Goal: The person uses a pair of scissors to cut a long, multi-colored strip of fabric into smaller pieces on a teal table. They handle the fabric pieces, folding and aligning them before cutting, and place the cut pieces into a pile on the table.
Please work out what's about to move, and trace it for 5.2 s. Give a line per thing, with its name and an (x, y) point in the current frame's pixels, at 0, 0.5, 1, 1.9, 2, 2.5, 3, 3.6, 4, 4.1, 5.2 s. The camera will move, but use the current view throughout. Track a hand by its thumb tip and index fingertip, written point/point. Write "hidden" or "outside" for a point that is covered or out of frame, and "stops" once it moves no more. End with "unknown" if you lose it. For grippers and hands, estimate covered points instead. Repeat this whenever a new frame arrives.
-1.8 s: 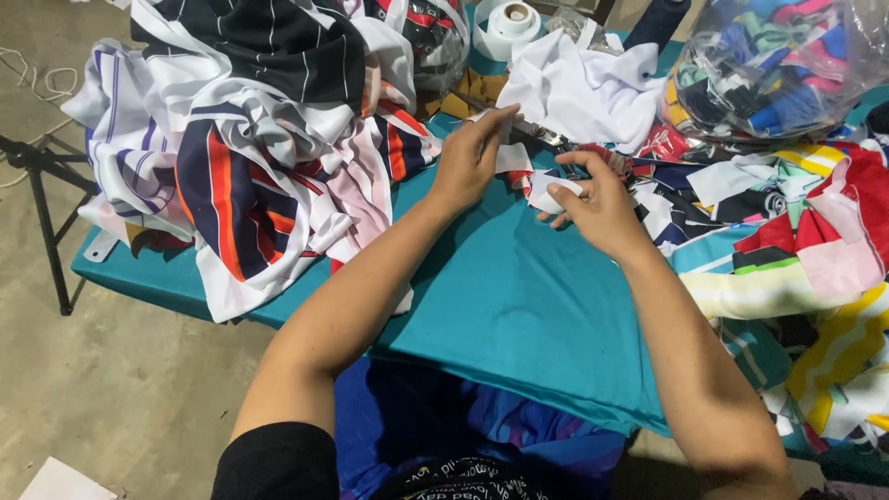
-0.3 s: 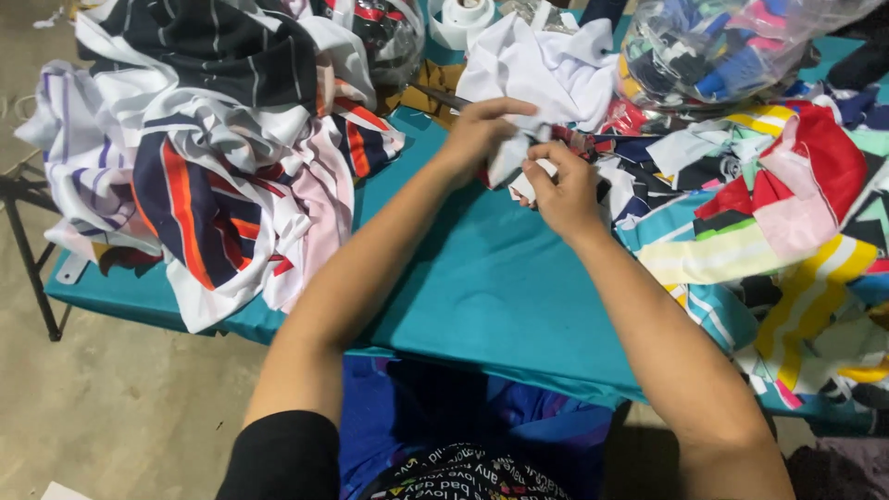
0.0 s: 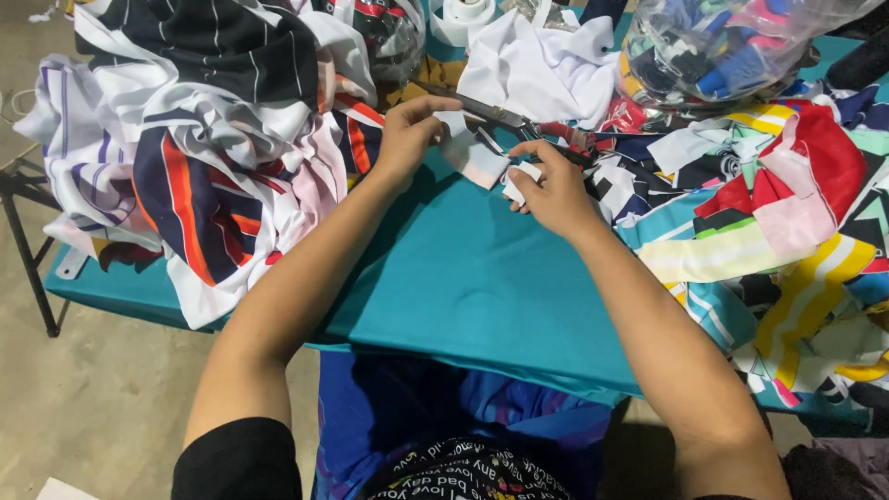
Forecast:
navy, orange and white striped fabric strip: (489, 161) (513, 162) (522, 163) (512, 169) (514, 169) (523, 155) (513, 157) (514, 171) (517, 175) (515, 172) (512, 161)
left hand: (441, 127)/(459, 102) (497, 135)/(510, 116) (522, 183)/(533, 150) (492, 178)/(521, 151) (496, 158)/(517, 143) (472, 138)/(478, 96) (470, 146)/(474, 107) (494, 154)/(506, 133) (508, 159)/(521, 142) (503, 155)/(514, 138) (495, 162)/(494, 159)
right hand: (514, 173)/(508, 156) (534, 158)/(530, 139) (534, 156)/(539, 141) (520, 172)/(516, 170) (523, 162)/(519, 162) (561, 137)/(559, 137) (542, 148)/(541, 145) (512, 172)/(515, 154) (516, 168)/(521, 156) (517, 168)/(517, 159) (525, 168)/(523, 155)

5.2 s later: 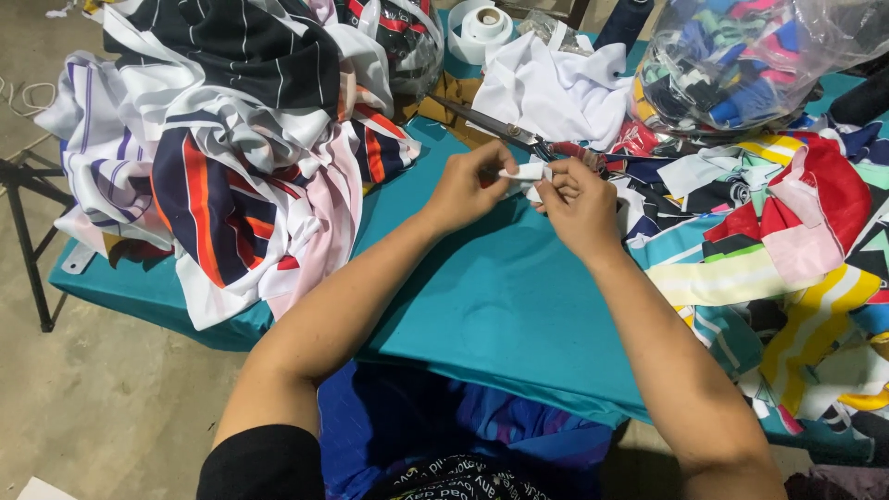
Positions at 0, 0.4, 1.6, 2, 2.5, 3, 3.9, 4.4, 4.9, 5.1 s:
navy, orange and white striped fabric strip: (529, 176) (522, 179) (532, 181) (534, 181) (531, 186) (523, 180) (520, 186) (530, 177) (534, 178) (510, 169)
left hand: (513, 177)/(512, 173) (530, 191)/(527, 169) (515, 172)/(510, 168) (519, 173)/(516, 173) (522, 178)/(520, 178) (532, 191)/(521, 177) (532, 186)/(527, 183) (526, 173)/(526, 174) (531, 155)/(535, 148) (524, 115)/(520, 110)
right hand: (541, 184)/(540, 171) (534, 189)/(532, 187) (533, 183)/(546, 173) (540, 177)/(544, 175) (528, 182)/(531, 184) (540, 195)/(534, 177) (527, 187)/(527, 174) (534, 182)/(537, 182) (530, 188)/(542, 202) (507, 204)/(493, 183)

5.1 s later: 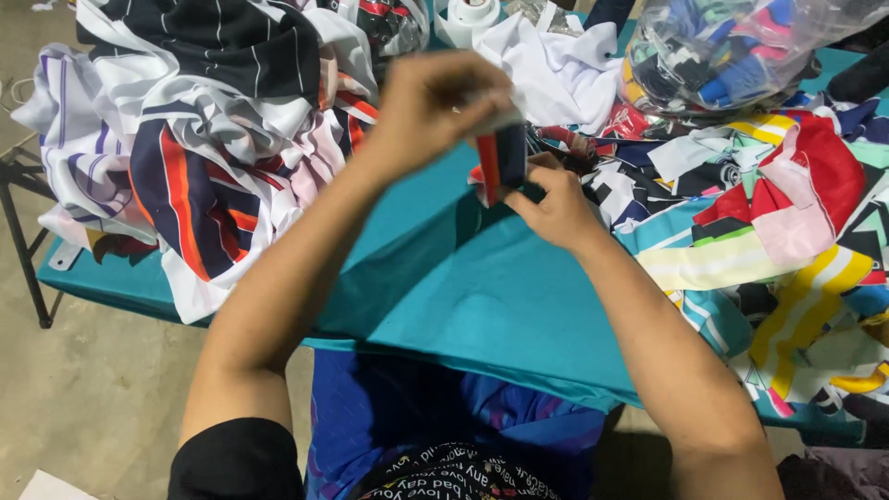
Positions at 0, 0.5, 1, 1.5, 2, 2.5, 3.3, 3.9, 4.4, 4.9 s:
navy, orange and white striped fabric strip: (500, 156) (437, 127) (463, 153) (471, 140) (498, 146) (507, 145) (509, 137) (510, 167) (451, 172) (431, 171)
left hand: (510, 98)/(507, 93) (348, 44)/(336, 41) (373, 83)/(366, 80) (377, 89)/(368, 78) (401, 112)/(405, 110) (413, 129)/(413, 128) (405, 125)/(402, 120) (423, 158)/(422, 153) (420, 159)/(421, 152) (432, 147)/(421, 160)
right hand: (499, 192)/(485, 170) (528, 188)/(517, 188) (541, 190)/(534, 203) (558, 162)/(559, 171) (588, 142)/(593, 144) (609, 130)/(603, 141) (619, 135)/(618, 131) (606, 139)/(609, 133) (462, 145)/(464, 136) (439, 176)/(443, 161)

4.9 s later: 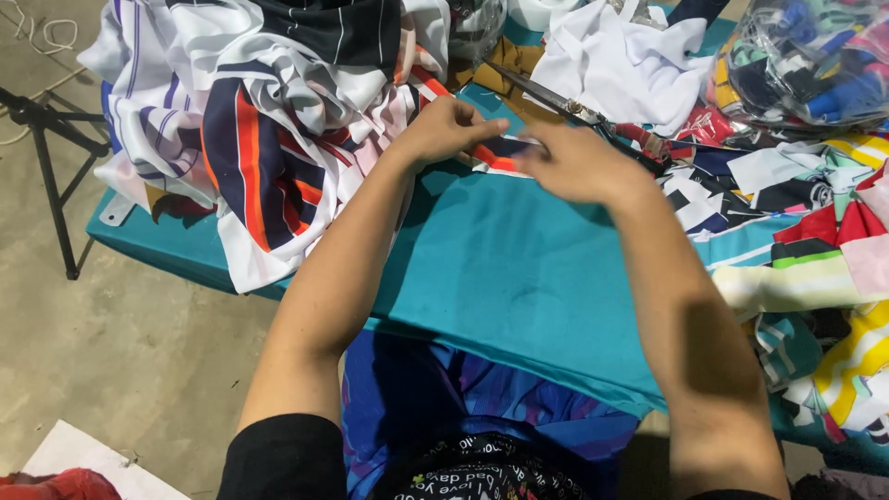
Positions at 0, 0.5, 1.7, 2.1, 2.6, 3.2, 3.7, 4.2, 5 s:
navy, orange and white striped fabric strip: (503, 154) (528, 157) (656, 235) (607, 191) (592, 190) (593, 210) (595, 213) (603, 218) (593, 206)
left hand: (505, 129)/(488, 141) (503, 144)/(503, 139) (642, 194)/(644, 193) (589, 180)/(600, 176) (566, 167)/(574, 163) outside/(565, 8) (506, 96)/(493, 97) (613, 256)/(632, 162) (564, 188)/(586, 176)
right hand: (518, 160)/(517, 145) (650, 174)/(659, 121) (673, 204)/(677, 194) (580, 209)/(592, 140) (592, 193)/(594, 199) (599, 189)/(588, 192) (599, 199)/(589, 196) (601, 194)/(608, 213) (596, 184)/(599, 198)

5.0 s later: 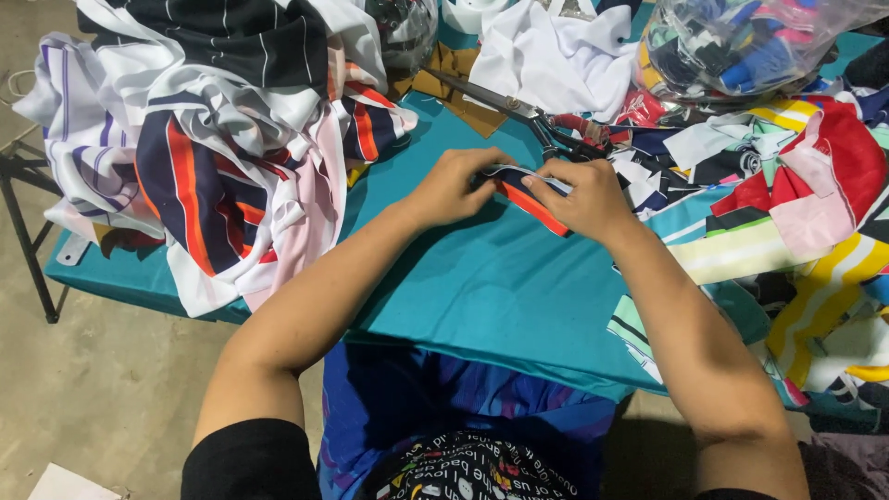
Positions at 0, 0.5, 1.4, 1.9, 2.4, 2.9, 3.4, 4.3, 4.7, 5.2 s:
navy, orange and white striped fabric strip: (529, 196) (516, 177) (520, 172) (516, 166) (524, 171) (520, 180) (520, 182) (489, 183) (480, 187) (498, 188)
left hand: (499, 181)/(517, 167) (494, 178)/(499, 171) (482, 164)/(489, 161) (478, 155)/(491, 152) (479, 169)/(485, 169) (485, 178)/(484, 179) (483, 175)/(484, 182) (485, 173)/(484, 181) (490, 159)/(483, 179) (491, 178)/(477, 186)
right hand: (530, 174)/(535, 188) (547, 178)/(542, 171) (543, 180)/(544, 172) (548, 173)/(548, 164) (563, 166)/(560, 157) (566, 171)/(568, 165) (561, 166)/(558, 159) (502, 182)/(500, 163) (494, 176)/(483, 163) (553, 142)/(517, 132)

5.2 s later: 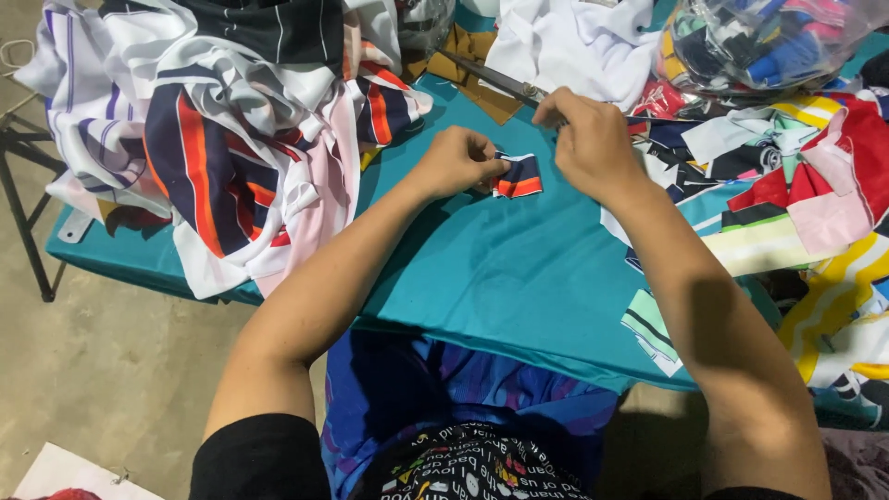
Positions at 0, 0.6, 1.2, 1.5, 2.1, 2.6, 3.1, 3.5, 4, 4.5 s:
navy, orange and white striped fabric strip: (517, 176) (519, 171) (525, 169) (528, 169) (527, 184) (534, 191) (528, 194) (527, 194) (524, 179) (515, 178)
left hand: (510, 166)/(495, 174) (509, 161)/(509, 161) (514, 171)/(523, 161) (513, 166)/(514, 160) (518, 194)/(508, 200) (522, 182)/(530, 156) (521, 172)/(519, 162) (521, 166)/(519, 167) (518, 168)/(517, 157) (505, 159)/(514, 151)
right hand: (576, 131)/(540, 119) (544, 171)/(528, 127) (525, 173)/(526, 169) (526, 167)/(521, 165) (531, 169)/(526, 168) (530, 173)/(532, 162) (520, 180)/(518, 167) (521, 178)/(520, 170) (526, 166)/(520, 160) (531, 170)/(520, 152)

